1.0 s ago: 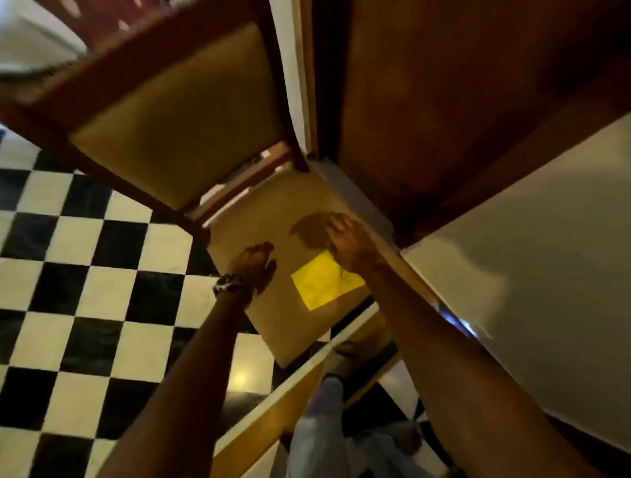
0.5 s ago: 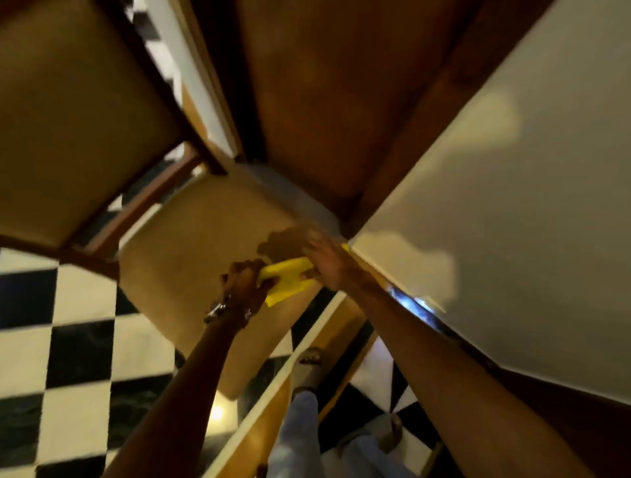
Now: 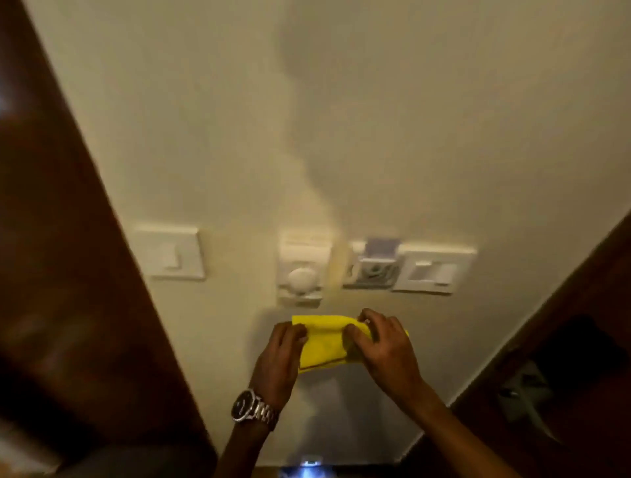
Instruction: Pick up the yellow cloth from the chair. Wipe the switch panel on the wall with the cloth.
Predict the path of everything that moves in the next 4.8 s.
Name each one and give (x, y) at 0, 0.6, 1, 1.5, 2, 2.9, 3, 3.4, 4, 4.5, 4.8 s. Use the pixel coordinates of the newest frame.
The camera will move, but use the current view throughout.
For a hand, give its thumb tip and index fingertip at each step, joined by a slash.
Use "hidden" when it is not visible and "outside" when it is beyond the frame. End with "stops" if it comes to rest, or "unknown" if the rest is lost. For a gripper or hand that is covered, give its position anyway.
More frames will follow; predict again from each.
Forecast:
yellow cloth: (330, 340) (384, 292) (381, 291) (378, 284) (374, 287) (373, 273) (370, 277) (366, 289) (378, 282) (375, 283) (373, 287)
left hand: (302, 338)/(304, 336) (357, 241)/(343, 215) (373, 104)/(363, 23) (367, 103)/(362, 25) stops
right hand: (351, 335)/(350, 320) (351, 303)/(368, 286) (341, 309)/(376, 276) (343, 300)/(373, 268) (348, 310)/(366, 276) (341, 288)/(357, 258) (342, 293)/(358, 264) (339, 304)/(356, 277) (351, 293)/(376, 267) (347, 294)/(371, 268) (346, 298)/(369, 273)

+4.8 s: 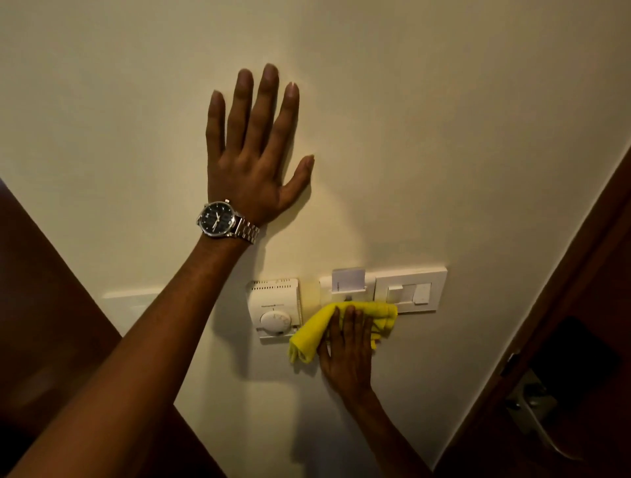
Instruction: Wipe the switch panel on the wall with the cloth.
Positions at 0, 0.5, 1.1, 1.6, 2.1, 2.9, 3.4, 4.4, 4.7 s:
yellow cloth: (342, 323) (350, 331) (353, 319) (355, 328) (354, 324) (349, 331) (348, 328) stops
right hand: (325, 332)/(344, 304) (337, 341)/(356, 310) (333, 333)/(358, 299) (338, 338)/(356, 308) (338, 329)/(365, 304) (328, 339)/(365, 314) (329, 334)/(360, 309) (314, 356)/(345, 305) (320, 361)/(343, 311)

